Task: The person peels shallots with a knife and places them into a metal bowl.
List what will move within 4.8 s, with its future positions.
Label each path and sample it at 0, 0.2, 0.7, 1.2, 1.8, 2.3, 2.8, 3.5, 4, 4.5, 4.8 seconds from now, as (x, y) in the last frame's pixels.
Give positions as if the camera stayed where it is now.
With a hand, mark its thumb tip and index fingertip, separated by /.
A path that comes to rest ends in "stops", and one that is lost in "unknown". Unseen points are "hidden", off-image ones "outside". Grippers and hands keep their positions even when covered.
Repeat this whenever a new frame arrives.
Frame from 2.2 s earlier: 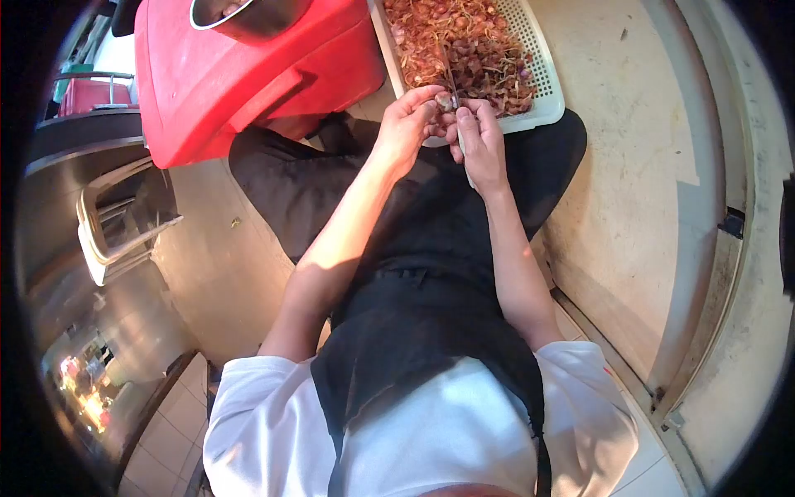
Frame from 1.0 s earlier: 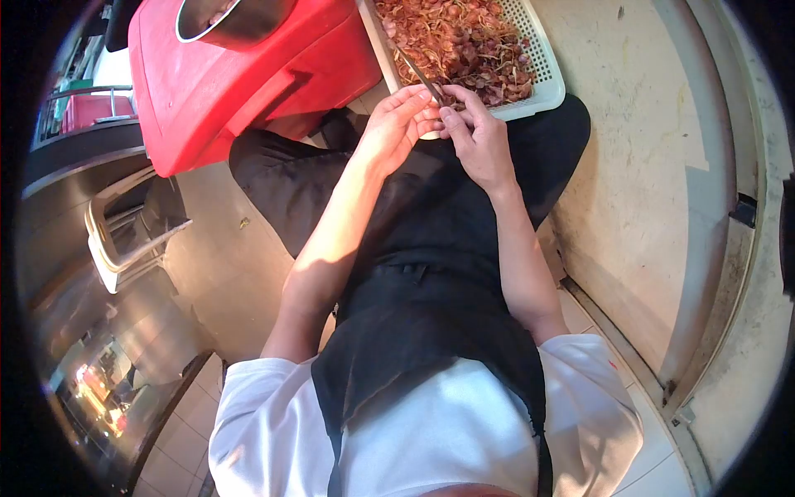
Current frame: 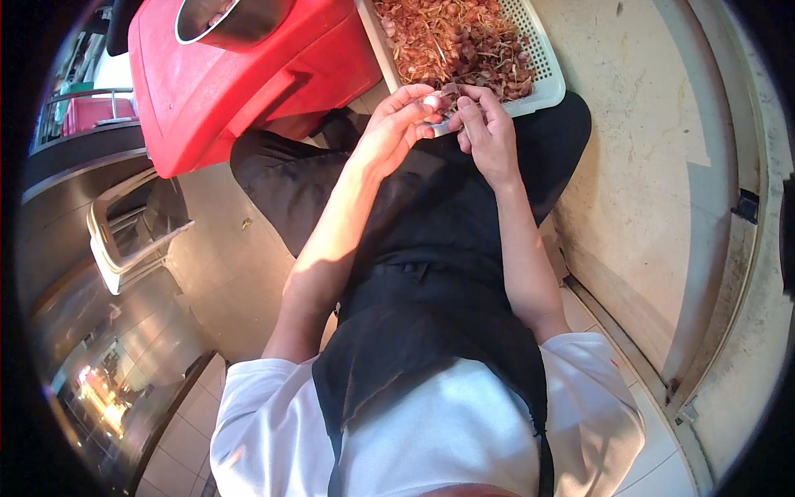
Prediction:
white-handled paring knife: (460, 103) (461, 103) (473, 96) (457, 109) (452, 111) (449, 114) (444, 115) (449, 118) (442, 115) stops
left hand: (427, 104)/(435, 90) (427, 104)/(434, 89) (425, 110)/(435, 94) (422, 102)/(430, 92) (431, 108)/(435, 96) (431, 106)/(436, 96) (424, 104)/(430, 98) (424, 105)/(431, 101) (430, 111)/(434, 106) (431, 120)/(431, 116) (431, 120)/(432, 114)
right hand: (463, 100)/(455, 94) (465, 98)/(457, 93) (477, 94)/(465, 89) (457, 111)/(461, 92) (457, 109)/(443, 101) (451, 112)/(445, 100) (443, 120)/(444, 103) (448, 120)/(443, 105) (446, 118)/(443, 103) (443, 129)/(441, 110) (444, 124)/(441, 114)

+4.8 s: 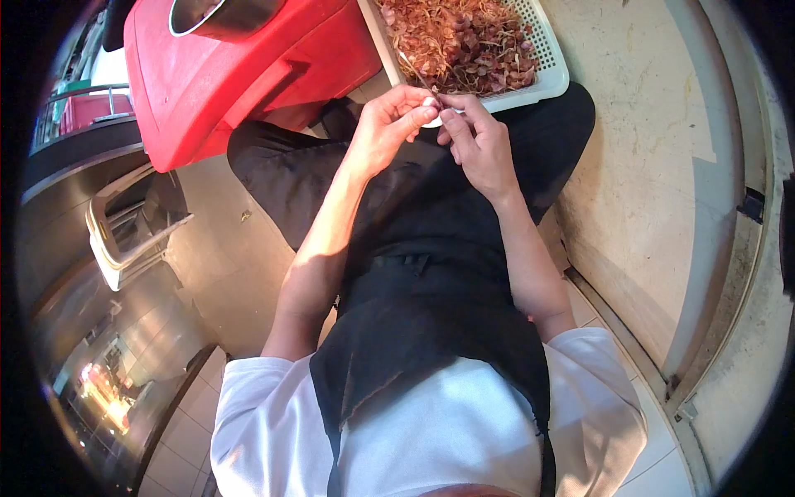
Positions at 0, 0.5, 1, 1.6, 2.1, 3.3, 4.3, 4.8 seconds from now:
white-handled paring knife: (441, 108) (453, 106) (447, 110) (452, 104) (456, 100) (447, 106) (457, 99) (457, 103)
right hand: (445, 113)/(442, 102) (458, 103)/(446, 103) (449, 109)/(441, 99) (456, 102)/(445, 101) (459, 101)/(450, 96) (451, 106)/(443, 104) (461, 97)/(452, 96) (459, 103)/(473, 77)

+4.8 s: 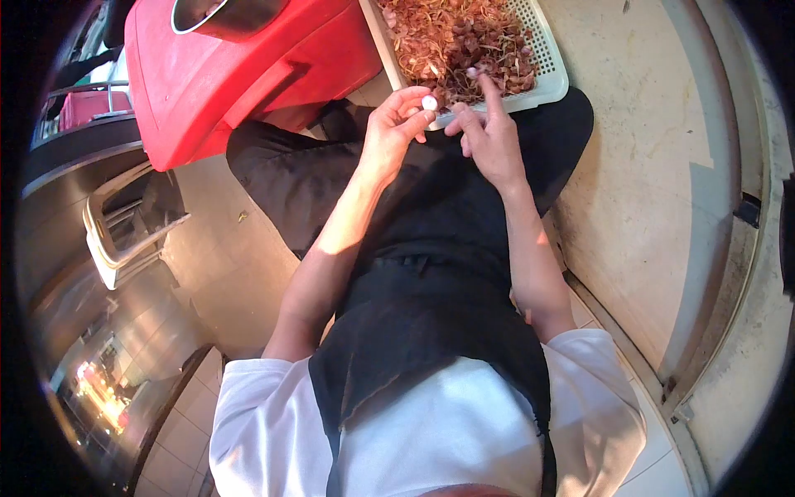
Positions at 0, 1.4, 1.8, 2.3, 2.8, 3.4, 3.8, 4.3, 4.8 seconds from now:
white-handled paring knife: (457, 107) (442, 114) (448, 111) (451, 112) (495, 99) (515, 105) (518, 95) (521, 102) (514, 112)
left hand: (431, 111)/(430, 91) (419, 100)/(430, 105) (423, 103)/(435, 103) (424, 103)/(433, 95) (438, 122)/(439, 99) (301, 21)/(319, 9) outside (444, 104)/(453, 85) (459, 78)/(467, 62)
right hand: (460, 107)/(473, 81) (445, 120)/(446, 95) (451, 116)/(447, 97) (453, 114)/(451, 95) (493, 97)/(502, 85) (518, 96)/(513, 86) (523, 98)/(515, 90) (528, 99)/(515, 91) (527, 97)/(509, 96)

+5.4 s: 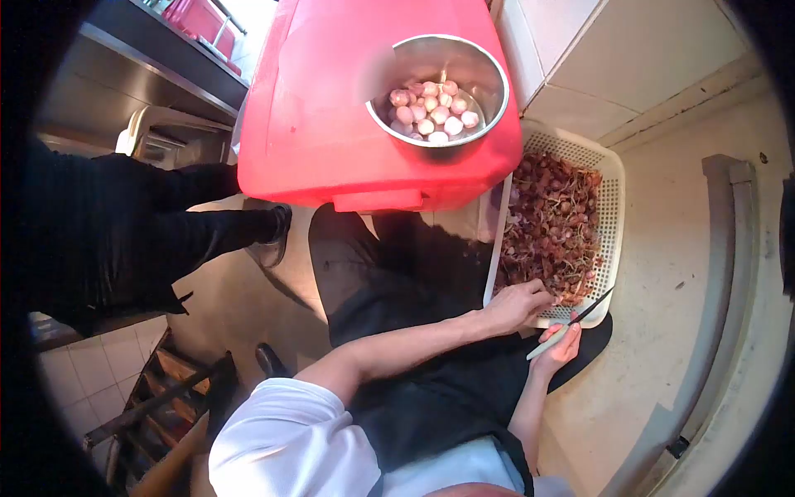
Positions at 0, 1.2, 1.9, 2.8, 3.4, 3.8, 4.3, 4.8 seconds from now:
white-handled paring knife: (569, 326) (527, 319) (526, 322) (529, 325) (527, 322) (540, 321) (533, 315) (521, 321)
left hand: (541, 310)/(548, 301) (521, 308)/(523, 295) (518, 315)/(521, 301) (519, 322)/(524, 307) (517, 312)/(525, 303) (519, 313)/(529, 304) (513, 303)/(521, 291) (514, 305)/(518, 297)
right hand: (579, 325)/(573, 311) (528, 328)/(532, 309) (526, 327)/(521, 311) (532, 329)/(527, 320) (534, 323)/(525, 318) (547, 321)/(537, 317) (536, 319)/(545, 302) (521, 329)/(529, 309)

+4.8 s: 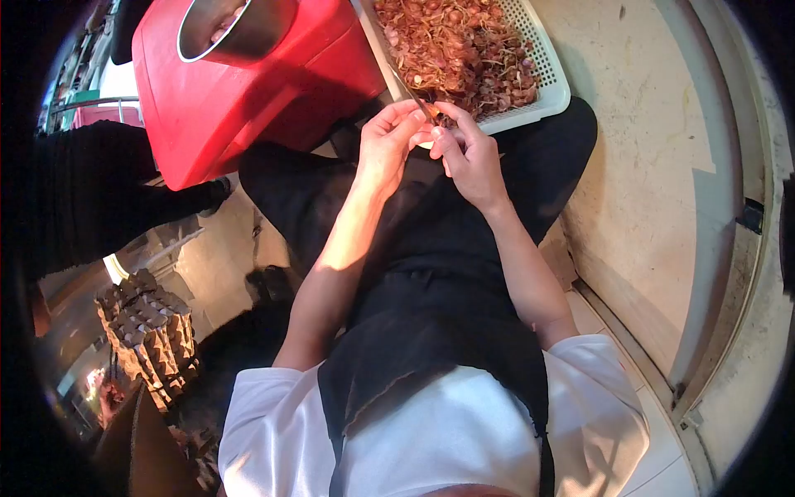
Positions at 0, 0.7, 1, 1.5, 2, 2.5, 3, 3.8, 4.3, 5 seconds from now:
white-handled paring knife: (435, 124) (433, 123) (434, 125) (439, 126) (438, 122) (465, 122) (430, 132) (447, 126) (479, 124) (482, 118)
left hand: (417, 113)/(422, 105) (422, 120)/(422, 108) (417, 114)/(421, 106) (421, 124)/(429, 116) (424, 124)/(428, 113) (422, 124)/(428, 109) (414, 123)/(423, 119) (414, 130)/(427, 121) (431, 132)/(438, 125) (445, 138)/(452, 130)
right hand: (436, 131)/(439, 108) (436, 127)/(439, 112) (435, 132)/(437, 114) (440, 128)/(436, 125) (442, 123)/(436, 123) (467, 112)/(461, 103) (435, 139)/(432, 118) (453, 128)/(440, 127) (481, 114)/(476, 109) (484, 110)/(480, 111)

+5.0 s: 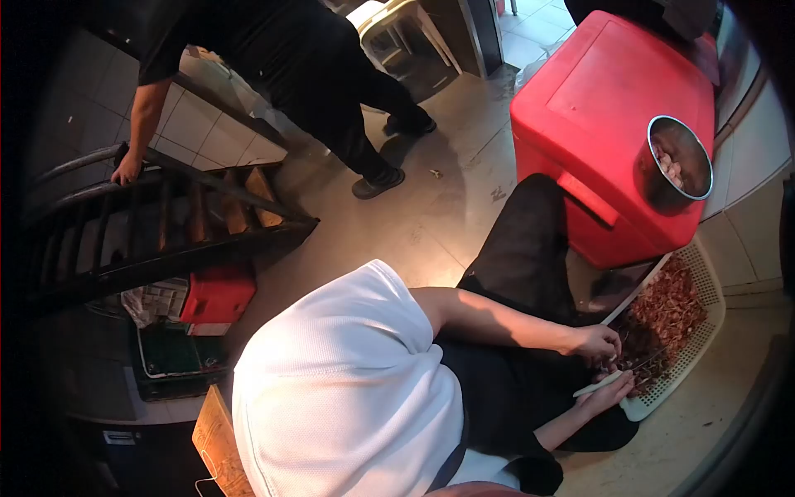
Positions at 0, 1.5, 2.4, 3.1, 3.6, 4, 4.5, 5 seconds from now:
white-handled paring knife: (624, 372) (616, 354) (617, 354) (621, 357) (617, 353) stops
left hand: (613, 356)/(615, 357) (621, 342)/(625, 343) stops
right hand: (632, 371)/(626, 367) (617, 359)/(622, 350) (618, 359)/(624, 350) (622, 362)/(620, 353) (616, 358)/(621, 348) stops

